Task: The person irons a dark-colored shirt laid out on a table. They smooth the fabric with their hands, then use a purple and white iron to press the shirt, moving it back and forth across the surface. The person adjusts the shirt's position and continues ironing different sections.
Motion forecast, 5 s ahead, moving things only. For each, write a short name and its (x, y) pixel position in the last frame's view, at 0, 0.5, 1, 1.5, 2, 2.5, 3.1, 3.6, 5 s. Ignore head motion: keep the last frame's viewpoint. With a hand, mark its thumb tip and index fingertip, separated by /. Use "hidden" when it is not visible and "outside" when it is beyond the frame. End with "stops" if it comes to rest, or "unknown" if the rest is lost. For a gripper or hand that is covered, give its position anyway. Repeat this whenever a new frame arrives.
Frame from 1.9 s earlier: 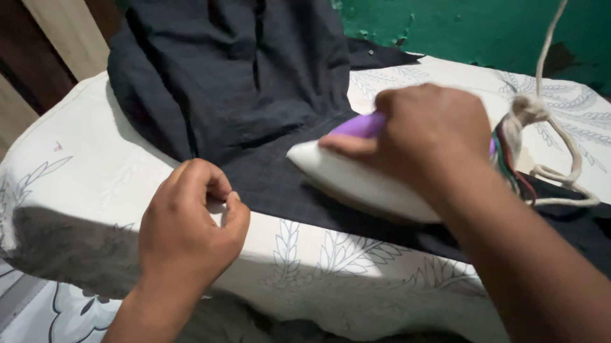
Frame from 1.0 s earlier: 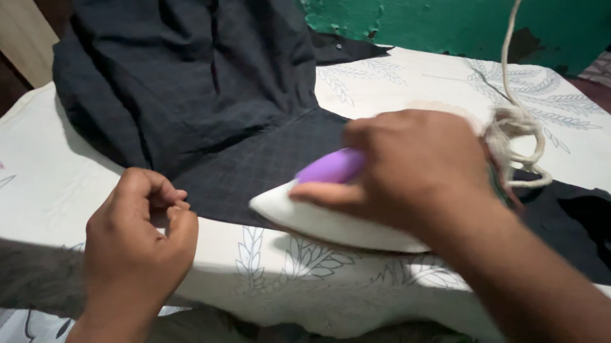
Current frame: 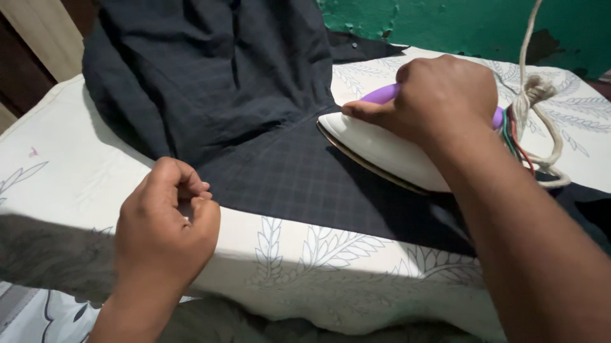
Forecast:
purple and white iron: (406, 143) (345, 185) (308, 189) (299, 189) (408, 157) (399, 160) (376, 201) (404, 79) outside
left hand: (199, 196)/(195, 189) (208, 202)/(187, 180) (202, 202)/(179, 172) (191, 202)/(175, 169) (223, 217)/(229, 186) (221, 212)/(224, 202) (219, 214)/(214, 214) (296, 164)/(288, 145) outside
right hand: (343, 114)/(411, 104) (287, 173)/(346, 146) (242, 180)/(310, 151) (232, 179)/(301, 152) (348, 131)/(409, 125) (346, 139)/(404, 121) (331, 198)/(388, 167) (412, 32)/(415, 54) (517, 179)/(515, 166)

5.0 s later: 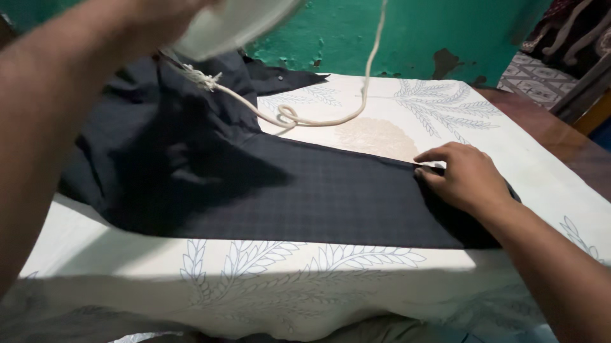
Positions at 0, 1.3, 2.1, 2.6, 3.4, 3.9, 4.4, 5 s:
purple and white iron: (234, 21) (322, 170) (321, 169) (319, 168) (309, 160) (290, 159) (350, 163) (348, 172)
dark checked shirt: (200, 152) (200, 152) (200, 152) (194, 129) (196, 143) stops
left hand: (245, 7)/(237, 3) (366, 160)/(332, 129) (364, 161)/(329, 129) (365, 160)/(330, 128) (354, 147)/(321, 120) (333, 144)/(298, 122) (389, 148)/(353, 126) (394, 151)/(359, 131)
right hand: (420, 175)/(419, 163) (586, 176)/(599, 168) (450, 168)/(468, 177) (450, 180)/(456, 179) (463, 170)/(459, 161) (435, 197)/(420, 172) (446, 194)/(449, 173) (486, 209)/(487, 186)

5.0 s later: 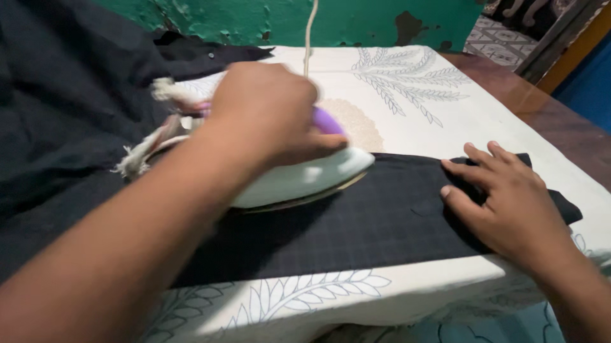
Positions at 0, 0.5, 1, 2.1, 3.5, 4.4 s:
purple and white iron: (286, 171) (281, 190) (354, 184) (355, 189) (380, 183) (400, 183)
dark checked shirt: (91, 157) (91, 157) (130, 161) (143, 155) (141, 147) (156, 157)
left hand: (338, 142)/(296, 119) (337, 161)/(293, 135) (405, 158)/(364, 129) (411, 162)/(367, 133) (440, 167)/(402, 130) (464, 161)/(423, 123)
right hand: (450, 193)/(451, 166) (482, 193)/(482, 156) (511, 170)/(528, 161) (521, 184)/(562, 195) (532, 195)/(531, 164) (524, 162)/(530, 161)

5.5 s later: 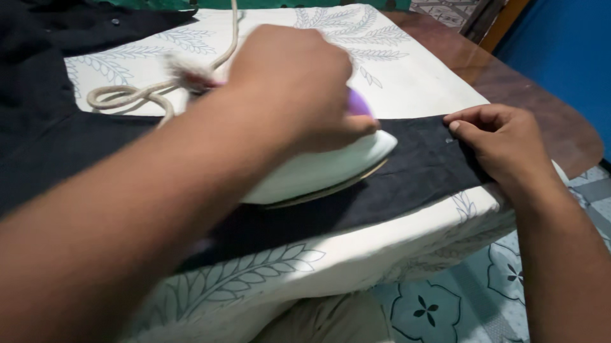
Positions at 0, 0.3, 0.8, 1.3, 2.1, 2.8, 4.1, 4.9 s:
purple and white iron: (310, 164) (234, 173) (330, 158) (366, 148) (334, 149) (228, 187) (334, 226) (371, 195)
dark checked shirt: (52, 143) (14, 101) (37, 162) (50, 164) (63, 159) outside (56, 174) (69, 178)
left hand: (364, 130)/(317, 97) (296, 140)/(247, 105) (383, 135)/(343, 100) (411, 116)/(375, 85) (387, 118)/(344, 81) (283, 160)/(239, 117) (383, 191)/(323, 161) (425, 162)/(374, 128)
right hand: (454, 126)/(448, 121) (449, 123)/(449, 123) (455, 119)/(459, 114) (455, 121)/(467, 111) (456, 118)/(465, 113) (449, 129)/(471, 136) (485, 144)/(499, 148) (490, 143)/(502, 141)

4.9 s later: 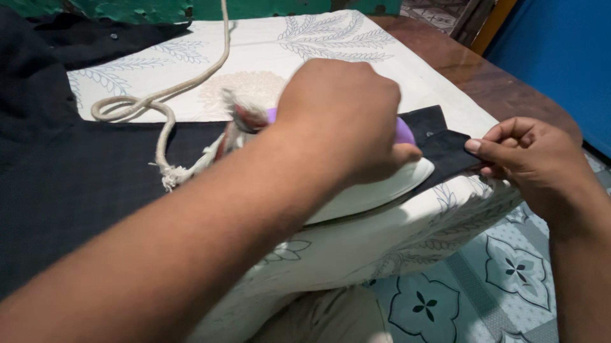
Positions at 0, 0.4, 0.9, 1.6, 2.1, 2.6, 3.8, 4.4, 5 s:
purple and white iron: (358, 191) (331, 183) (332, 180) (365, 179) (419, 172) (299, 177) (363, 147) (349, 143) (310, 152)
dark checked shirt: (67, 171) (54, 169) (59, 161) (35, 168) stops
left hand: (408, 159)/(361, 127) (386, 151)/(340, 119) (386, 153)/(345, 119) (416, 151)/(376, 117) (454, 139)/(418, 109) (353, 137)/(305, 109) (395, 108)/(363, 77) (391, 109)/(358, 74) (357, 114)/(320, 87)
right hand: (474, 143)/(486, 141) (478, 148)/(490, 145) (478, 149)/(486, 146) (496, 149)/(490, 135) (506, 155)/(507, 126) (466, 169)/(448, 146) stops

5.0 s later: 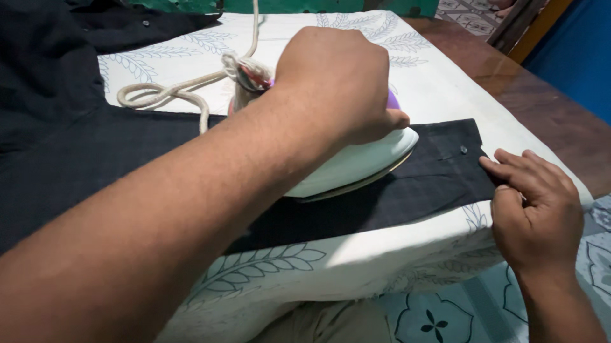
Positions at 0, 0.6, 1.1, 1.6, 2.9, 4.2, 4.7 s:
purple and white iron: (344, 157) (381, 148) (257, 166) (257, 163) (162, 145) (264, 235) (283, 232)
left hand: (397, 121)/(359, 91) (428, 117)/(395, 80) (316, 142)/(273, 102) (315, 139)/(270, 103) (217, 121)/(168, 86) (306, 204)/(252, 169) (320, 214)/(274, 170)
right hand: (511, 187)/(489, 164) (508, 188)/(486, 165) (515, 189)/(493, 167) (503, 183)/(489, 152) (401, 188)/(428, 135) (449, 168)/(421, 138) (448, 164)/(420, 143)

